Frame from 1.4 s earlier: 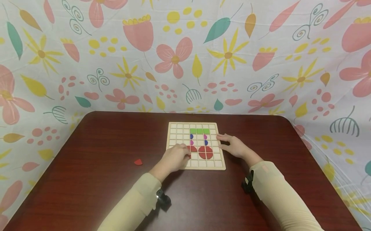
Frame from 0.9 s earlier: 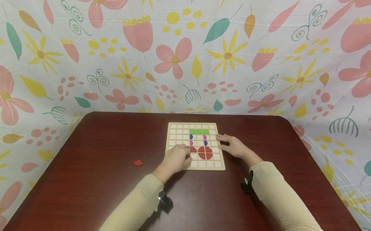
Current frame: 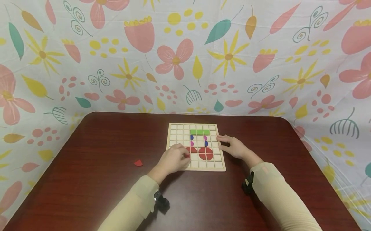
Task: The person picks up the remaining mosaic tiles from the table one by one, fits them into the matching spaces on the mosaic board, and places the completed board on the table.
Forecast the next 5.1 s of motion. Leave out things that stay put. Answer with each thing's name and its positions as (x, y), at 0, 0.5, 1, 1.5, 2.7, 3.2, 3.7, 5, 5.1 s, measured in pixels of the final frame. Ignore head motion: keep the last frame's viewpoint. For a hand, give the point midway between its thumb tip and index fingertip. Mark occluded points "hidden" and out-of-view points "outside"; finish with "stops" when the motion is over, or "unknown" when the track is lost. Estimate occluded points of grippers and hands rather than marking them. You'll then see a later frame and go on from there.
red quarter-circle tile: (138, 163) (138, 163) (138, 163) (138, 163) hidden (140, 163) (142, 160) (158, 156) (159, 156)
left hand: (195, 157) (190, 156) (184, 154) (175, 154) (151, 164) (147, 165) (150, 163) (167, 158) (168, 158)

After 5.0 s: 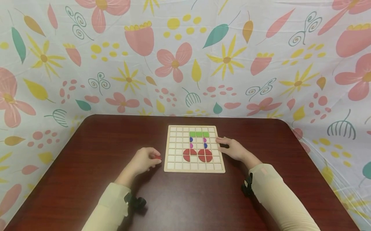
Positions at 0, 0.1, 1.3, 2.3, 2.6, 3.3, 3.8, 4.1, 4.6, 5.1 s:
red quarter-circle tile: (158, 157) (159, 157) (172, 156) (180, 157) (183, 157) (190, 157) (192, 158) (192, 158) stops
left hand: (167, 159) (168, 159) (179, 156) (185, 156) (189, 156) (195, 156) (197, 158) (198, 159) (199, 157) (195, 155)

